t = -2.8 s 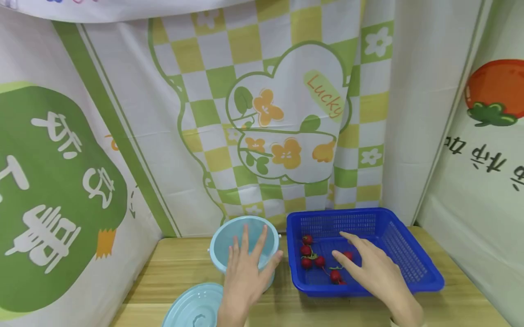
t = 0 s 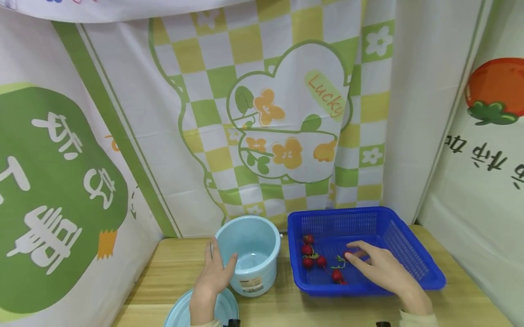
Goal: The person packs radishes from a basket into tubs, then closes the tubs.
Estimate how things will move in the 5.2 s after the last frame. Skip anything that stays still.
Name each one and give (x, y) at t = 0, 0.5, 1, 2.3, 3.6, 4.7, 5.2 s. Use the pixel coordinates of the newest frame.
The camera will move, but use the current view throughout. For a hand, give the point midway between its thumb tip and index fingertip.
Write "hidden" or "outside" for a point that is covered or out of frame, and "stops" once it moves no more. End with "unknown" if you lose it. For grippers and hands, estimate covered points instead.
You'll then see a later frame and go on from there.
red radish with green stem: (348, 257) (348, 257) (348, 257) (348, 257) (345, 251) (316, 232) (309, 223)
right hand: (347, 250) (342, 246) (337, 235) (345, 249) (349, 255) (318, 233) (313, 223)

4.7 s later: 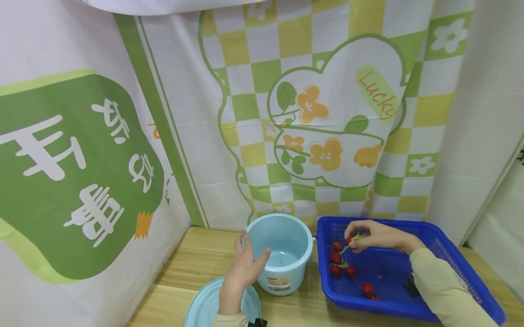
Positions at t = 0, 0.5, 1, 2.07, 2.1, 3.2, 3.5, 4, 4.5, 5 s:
red radish with green stem: (351, 241) (345, 230) (338, 219) (314, 223) (314, 223) (311, 228) (312, 227) (311, 236) (288, 241) (288, 241)
right hand: (351, 242) (346, 230) (338, 218) (314, 223) (314, 224) (309, 235) stops

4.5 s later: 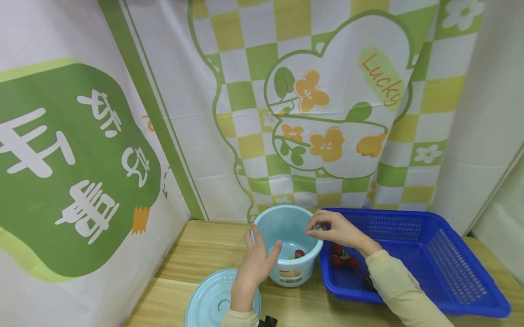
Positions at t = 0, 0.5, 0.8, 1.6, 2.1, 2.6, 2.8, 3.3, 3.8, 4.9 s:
right hand: (311, 233) (311, 232) (313, 225) (336, 224) (349, 242) (354, 255) (356, 259) (355, 262) (353, 263) (352, 259)

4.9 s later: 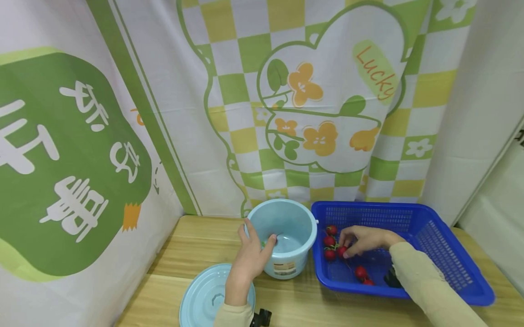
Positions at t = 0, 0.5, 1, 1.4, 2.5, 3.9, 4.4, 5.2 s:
red radish with thin root: (342, 252) (338, 240) (334, 225) (334, 217) (330, 206) (307, 213) (304, 215) (303, 218)
right hand: (345, 252) (339, 239) (337, 226) (337, 217) (333, 206) (310, 211) (308, 214) (307, 217)

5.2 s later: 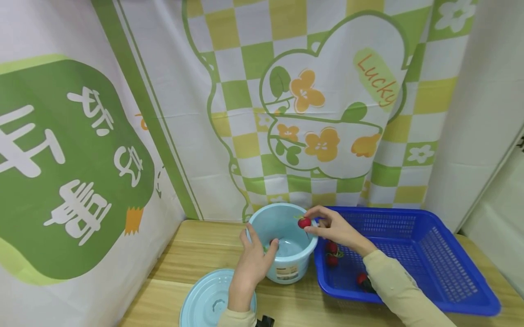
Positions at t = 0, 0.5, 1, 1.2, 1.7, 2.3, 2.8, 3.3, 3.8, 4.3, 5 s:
red radish with thin root: (305, 223) (304, 224) (304, 226) (304, 226) (305, 227) (306, 229) (293, 248) stops
right hand: (308, 222) (307, 224) (307, 226) (307, 227) (308, 228) (308, 229) (309, 234) (309, 234) (309, 231) (314, 219) (329, 214)

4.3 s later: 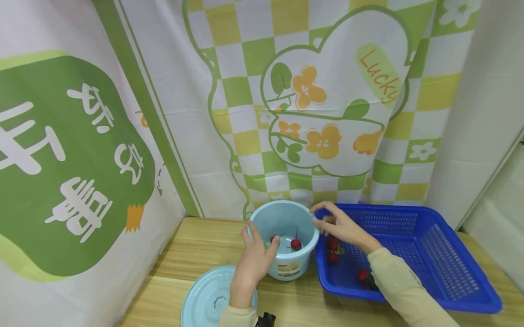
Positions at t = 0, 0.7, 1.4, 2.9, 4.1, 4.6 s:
right hand: (315, 217) (330, 212) (340, 224) (338, 232) stops

